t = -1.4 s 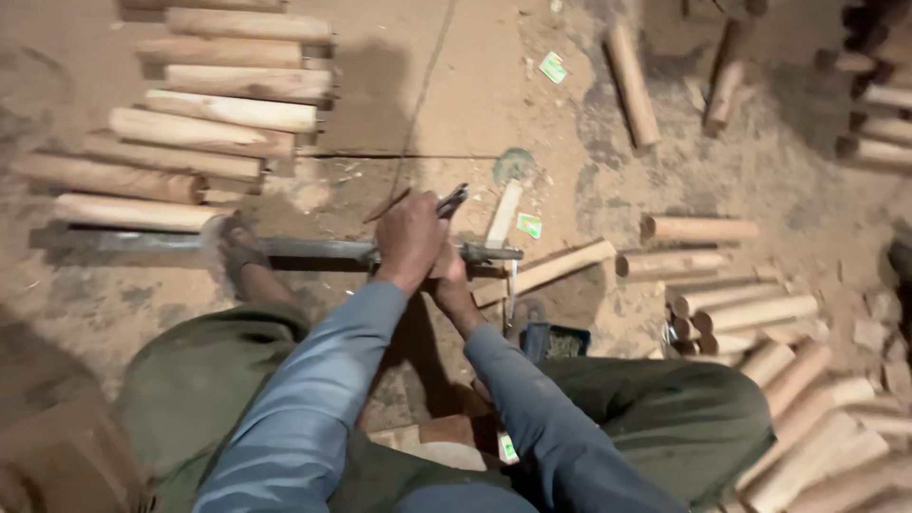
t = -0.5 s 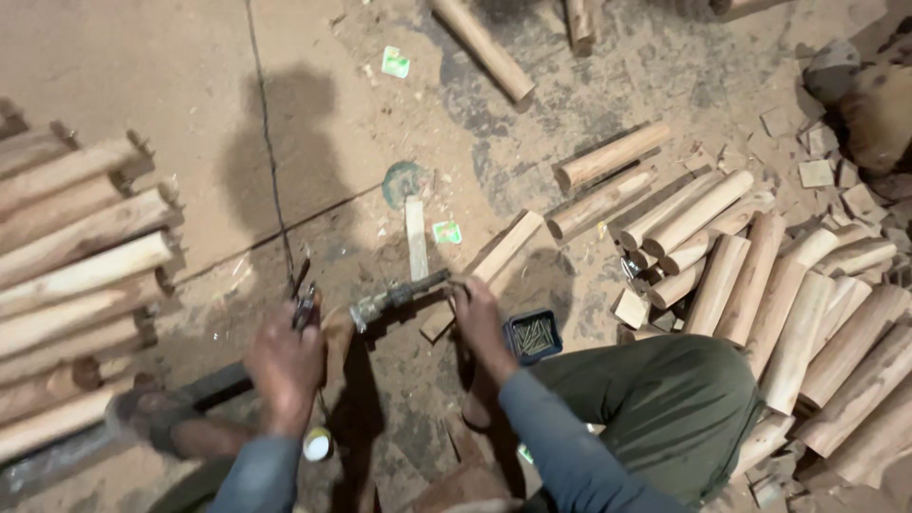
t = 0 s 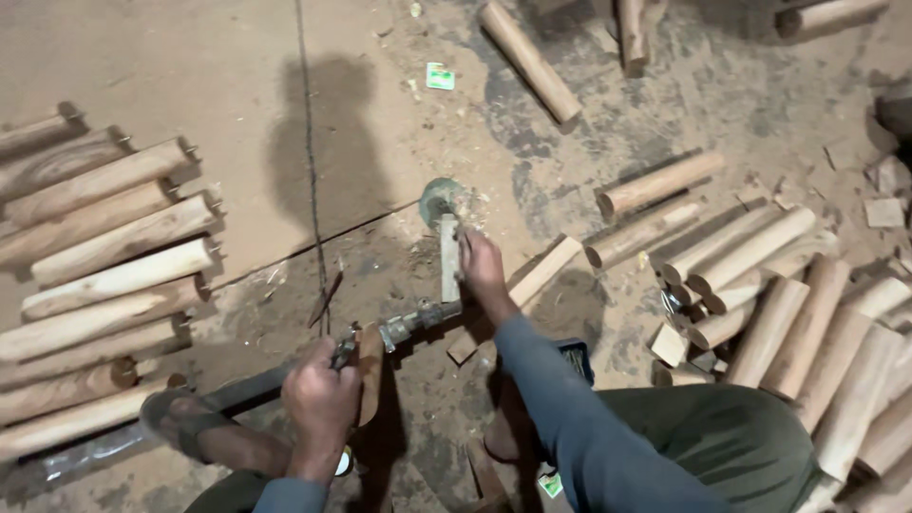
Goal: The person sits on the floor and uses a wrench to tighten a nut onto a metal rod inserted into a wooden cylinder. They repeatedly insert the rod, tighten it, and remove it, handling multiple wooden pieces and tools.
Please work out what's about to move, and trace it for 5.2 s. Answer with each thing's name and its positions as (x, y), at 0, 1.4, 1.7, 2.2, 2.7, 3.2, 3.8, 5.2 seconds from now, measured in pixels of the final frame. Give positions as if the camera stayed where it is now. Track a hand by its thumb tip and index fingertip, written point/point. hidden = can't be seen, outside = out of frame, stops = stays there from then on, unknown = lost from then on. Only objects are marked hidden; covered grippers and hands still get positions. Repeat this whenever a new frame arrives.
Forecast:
steel wrenches: (342, 356) (344, 357) (332, 360) (343, 366) (334, 360) (336, 466) hidden outside
metal clamp screw handle: (462, 259) (474, 296) (439, 231) (450, 265) (460, 298) stops
wooden cylinder with drilled end: (369, 368) (358, 407) (349, 379) (354, 368) (361, 435) (360, 465) stops
left hand: (347, 353)/(340, 356) (349, 360)/(337, 363) (345, 350)/(330, 363) (346, 351)/(336, 362) (336, 374)/(334, 359) (382, 378)/(396, 388) (447, 315)/(461, 317) outside/(399, 501)
right hand: (463, 244)/(460, 239) (471, 283)/(476, 281) (434, 215)/(445, 207) (429, 209)/(435, 198) (560, 285)/(556, 260) (619, 356)/(618, 343) (662, 375)/(666, 365) outside

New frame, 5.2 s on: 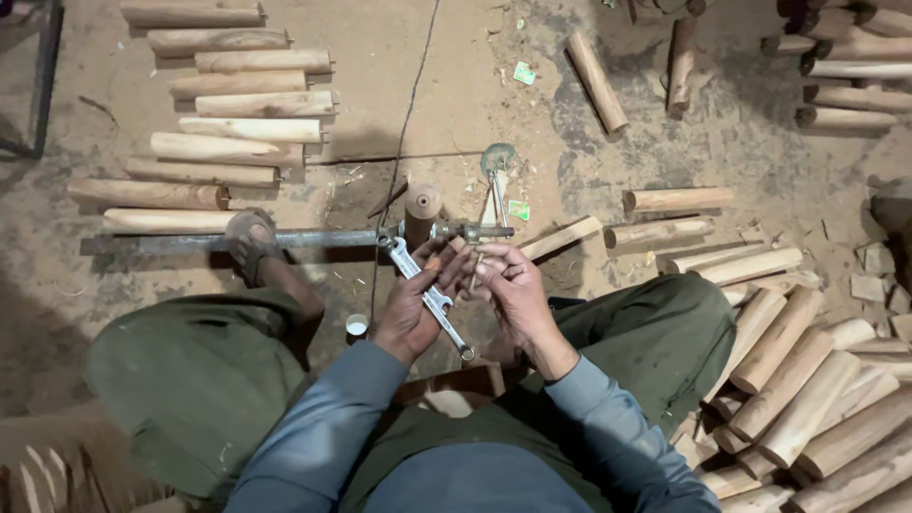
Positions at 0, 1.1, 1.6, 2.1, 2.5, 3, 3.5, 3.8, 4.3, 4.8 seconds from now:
short threaded metal rod with nut: (475, 271) (452, 276) (453, 278) (458, 280) (465, 266) (462, 267) (456, 269) stops
left hand: (435, 263)/(439, 243) (436, 259)/(437, 252) (439, 260)/(440, 253) (441, 259)/(446, 254) (454, 262)/(454, 262) (452, 256)/(450, 271) (447, 254)/(442, 279) stops
right hand: (480, 269)/(481, 252) (457, 279)/(460, 264) (458, 279)/(457, 274) (468, 269)/(468, 276) (480, 262)/(481, 276) (475, 274)/(472, 264) (477, 279)/(470, 268) (475, 277)/(471, 268) (478, 278)/(467, 267) (481, 286)/(467, 270)

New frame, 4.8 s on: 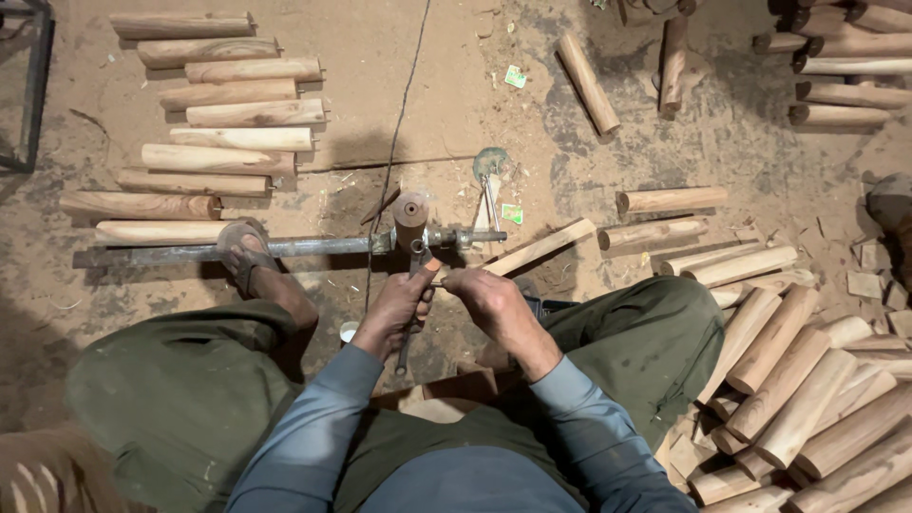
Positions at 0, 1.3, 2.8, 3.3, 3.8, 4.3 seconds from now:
right hand: (464, 294)/(450, 278) (448, 278)/(460, 278) (459, 279)/(462, 282) (455, 280)/(459, 291) (448, 299)/(440, 286) (436, 296)/(451, 302)

